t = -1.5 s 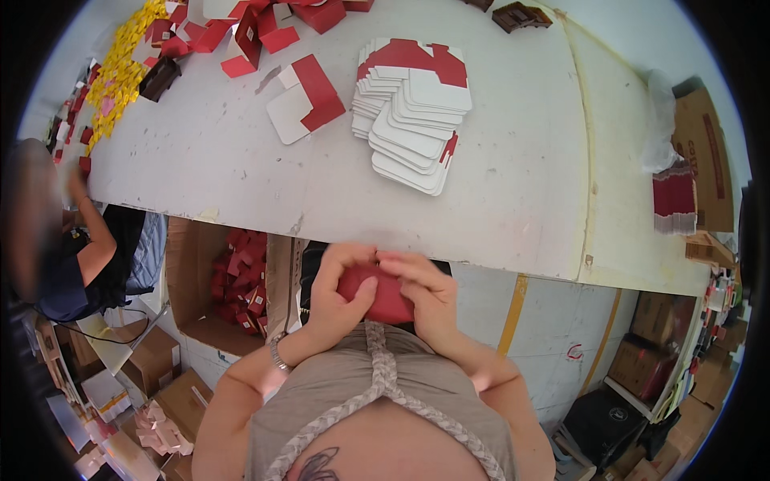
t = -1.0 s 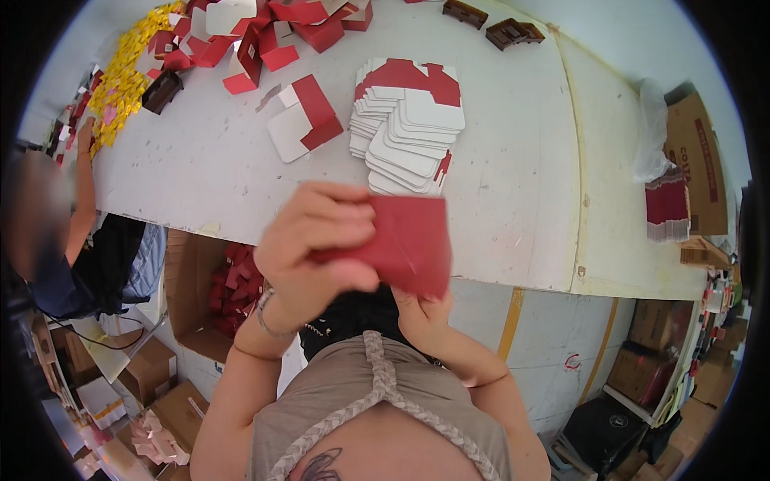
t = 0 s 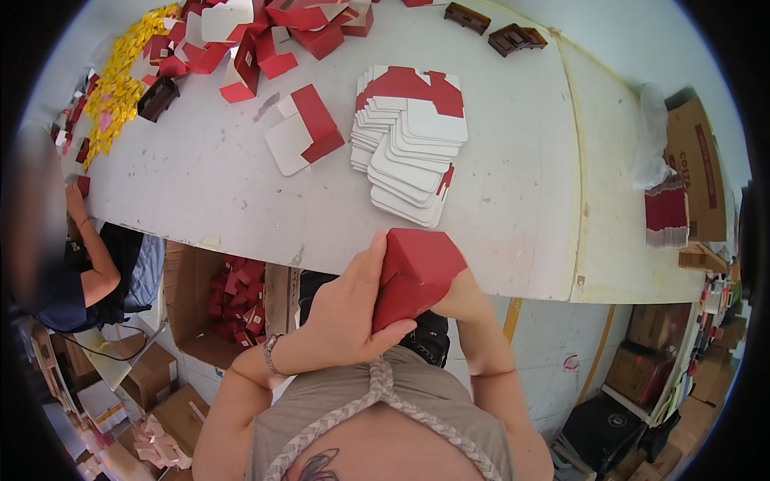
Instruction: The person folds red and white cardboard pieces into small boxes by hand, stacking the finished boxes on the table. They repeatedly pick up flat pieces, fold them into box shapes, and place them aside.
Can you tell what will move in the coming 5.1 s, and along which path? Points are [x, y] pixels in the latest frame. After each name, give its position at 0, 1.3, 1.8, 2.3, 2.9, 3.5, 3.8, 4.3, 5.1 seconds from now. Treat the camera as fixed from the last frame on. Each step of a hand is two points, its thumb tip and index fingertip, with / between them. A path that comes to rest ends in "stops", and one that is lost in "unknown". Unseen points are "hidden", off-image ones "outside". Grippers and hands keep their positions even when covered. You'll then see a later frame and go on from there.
red and white cardboard box: [419, 101] [393, 159] [388, 272] [380, 335] [392, 311] [417, 312] [411, 310] [422, 272] hidden
red and white cardboard box: hidden hidden [417, 102] [417, 102] [417, 102] [417, 102] [417, 102] [417, 102] [406, 175]
left hand: [413, 324]/[385, 234] [358, 163]/[345, 133] [359, 285]/[339, 235] [363, 301]/[365, 305] [406, 322]/[397, 303] [425, 369]/[411, 335] [412, 364]/[388, 271] [416, 323]/[391, 227] [372, 191]/[363, 155]
right hand: [392, 288]/[393, 251] [451, 194]/[456, 157] [397, 316]/[431, 269] [416, 306]/[402, 313] [420, 276]/[408, 268] [385, 318]/[383, 285] [378, 327]/[379, 282] [391, 282]/[393, 254] [452, 216]/[477, 169]

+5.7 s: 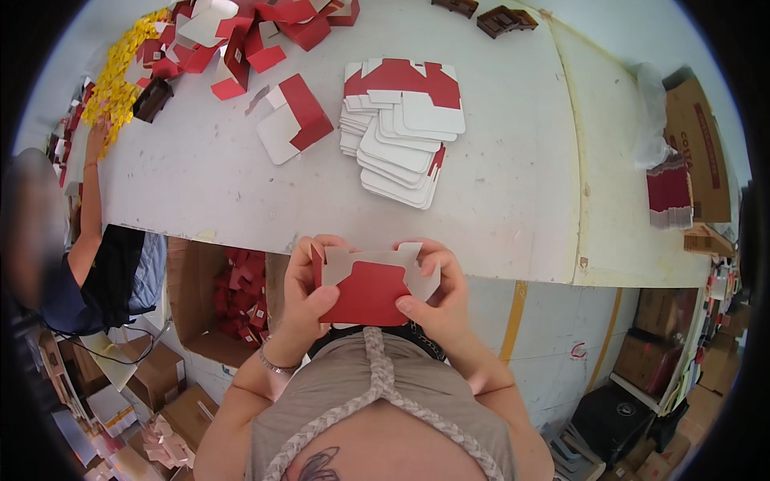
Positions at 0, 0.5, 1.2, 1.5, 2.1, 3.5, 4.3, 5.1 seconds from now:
red and white cardboard box: [373, 284] [376, 332] [378, 243] [415, 300] [413, 263] hidden hidden hidden
red and white cardboard box: [415, 91] [415, 91] [415, 91] [415, 91] [415, 91] [378, 214] [371, 308] [373, 329]
left hand: [336, 290]/[325, 255] [357, 303]/[366, 298] [381, 273]/[354, 231] [414, 350]/[408, 314] [414, 319]/[389, 229] [378, 237]/[358, 188] [333, 280]/[357, 279] [367, 320]/[369, 316]
right hand: [396, 302]/[424, 273] [389, 313]/[375, 294] [433, 336]/[423, 351] [373, 320]/[372, 277] [389, 266]/[399, 238] [396, 240]/[423, 179] [417, 284]/[404, 298] [381, 315]/[375, 280]

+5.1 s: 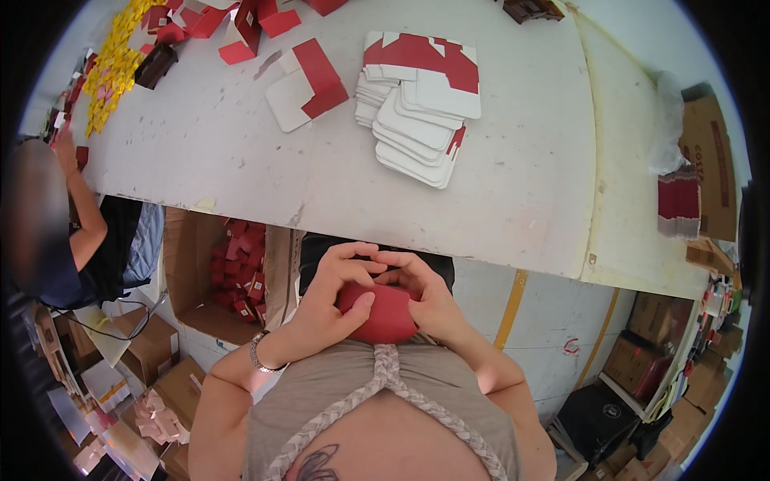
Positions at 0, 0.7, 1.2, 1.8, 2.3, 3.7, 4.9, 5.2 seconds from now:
red and white cardboard box: [380, 313] [422, 290] [433, 258] hidden hidden hidden hidden hidden
red and white cardboard box: [432, 70] [432, 70] [432, 70] [428, 64] [399, 167] [404, 276] [429, 256] [424, 231]
left hand: [373, 302]/[375, 297] [413, 340]/[401, 305] [422, 301]/[421, 217] [393, 104]/[332, 45] [369, 184]/[363, 144] [406, 300]/[406, 274] [429, 312]/[399, 199] [420, 284]/[392, 186]
right hand: [386, 297]/[382, 259] [383, 301]/[379, 259] [391, 258]/[405, 225] [461, 92]/[490, 71] [446, 203]/[477, 132] [410, 247]/[400, 230] [391, 255]/[395, 229] [410, 232]/[419, 202]

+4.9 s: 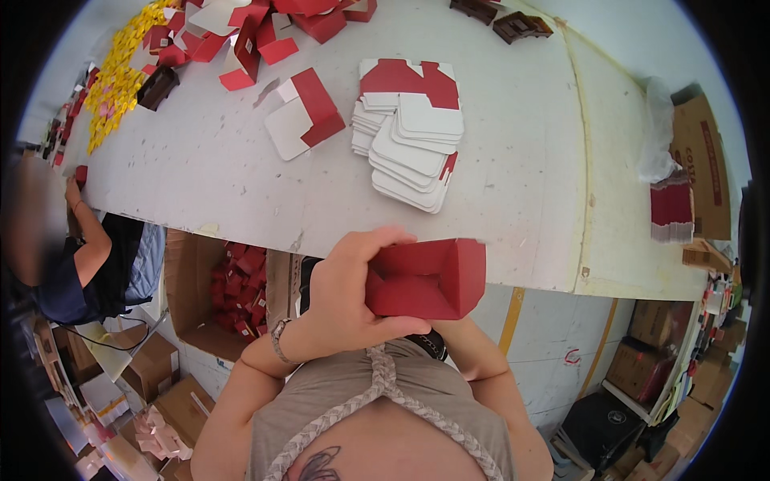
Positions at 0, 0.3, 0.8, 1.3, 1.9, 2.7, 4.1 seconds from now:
red and white cardboard box: [423, 279] [417, 256] [218, 11] [186, 188] stops
red and white cardboard box: [413, 94] [413, 94] [413, 94] [397, 157] [391, 245] [380, 311] [419, 272]
left hand: [424, 331]/[393, 229] [415, 305]/[387, 216] [336, 100]/[261, 64] [358, 152]/[351, 123] [360, 247]/[330, 205] [378, 309]/[381, 292] [419, 317]/[401, 232]
right hand: [387, 278]/[391, 254] [404, 258]/[413, 229] [445, 118]/[474, 103] [458, 188]/[464, 159] [389, 276]/[433, 252] [406, 298]/[392, 282] [388, 279]/[395, 248]

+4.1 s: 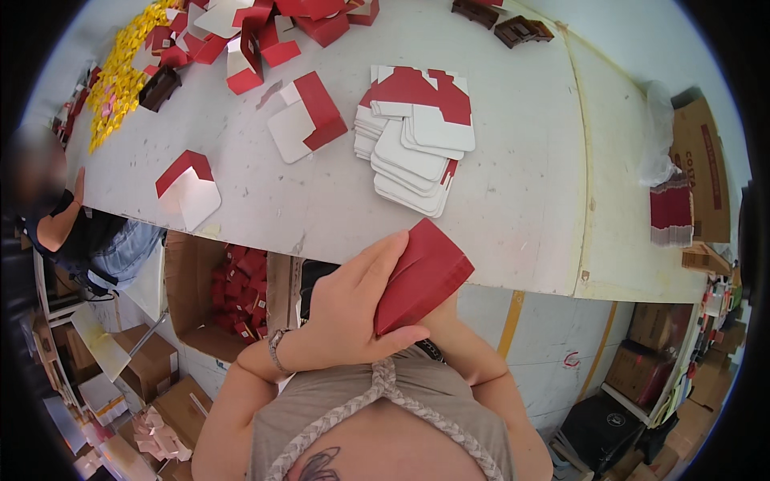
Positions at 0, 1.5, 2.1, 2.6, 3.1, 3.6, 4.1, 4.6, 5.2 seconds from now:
red and white cardboard box: [421, 274] [229, 59] stops
red and white cardboard box: [425, 103] [402, 291] [380, 309] [381, 316] [384, 315] [394, 277] [423, 309] [421, 287] [347, 43]
red and white cardboard box: hidden [427, 101] [427, 101] [427, 101] [427, 101] [427, 101] [427, 101] [427, 101] [443, 104]
left hand: [421, 319]/[404, 235] [362, 286]/[351, 251] [361, 304]/[361, 290] [359, 295]/[361, 300] [370, 310]/[370, 310] [393, 315]/[380, 282] [426, 357]/[424, 315] [411, 331]/[402, 246] [390, 163]/[349, 106]
right hand: [390, 281]/[398, 251] [417, 313]/[452, 284] [387, 314]/[407, 292] [412, 306]/[413, 308] [390, 303]/[379, 290] [422, 328]/[410, 311] [410, 315]/[403, 287] [404, 282]/[408, 251] [469, 121]/[495, 103]

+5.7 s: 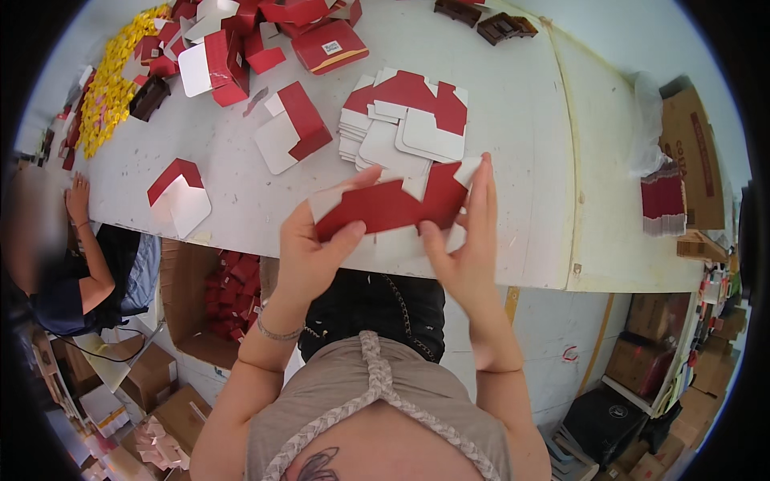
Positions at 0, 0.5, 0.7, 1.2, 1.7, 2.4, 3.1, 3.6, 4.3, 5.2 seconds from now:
red and white cardboard box: [391, 204] [371, 257] [372, 277] [364, 290] [372, 322] [394, 289] [381, 263] [389, 281] [270, 27] [242, 101]
red and white cardboard box: [420, 108] [420, 108] [420, 108] [420, 108] [420, 108] [420, 108] [420, 108] [420, 108] [421, 107] [380, 235]
left hand: [357, 224]/[353, 186] [346, 263]/[337, 231] [339, 295]/[324, 256] [352, 291]/[336, 266] [342, 287]/[348, 276] [376, 287]/[390, 281] [375, 301]/[354, 253] [401, 330]/[386, 296] [329, 108]/[266, 61] [358, 263]/[357, 237]
right hand: [428, 225]/[480, 165] [375, 290]/[410, 251] [396, 303]/[427, 269] [380, 304]/[398, 272] [416, 301]/[404, 301] [412, 251]/[389, 225] [393, 307]/[379, 291] [385, 304]/[386, 273] [435, 131]/[461, 107] [382, 257]/[427, 192]

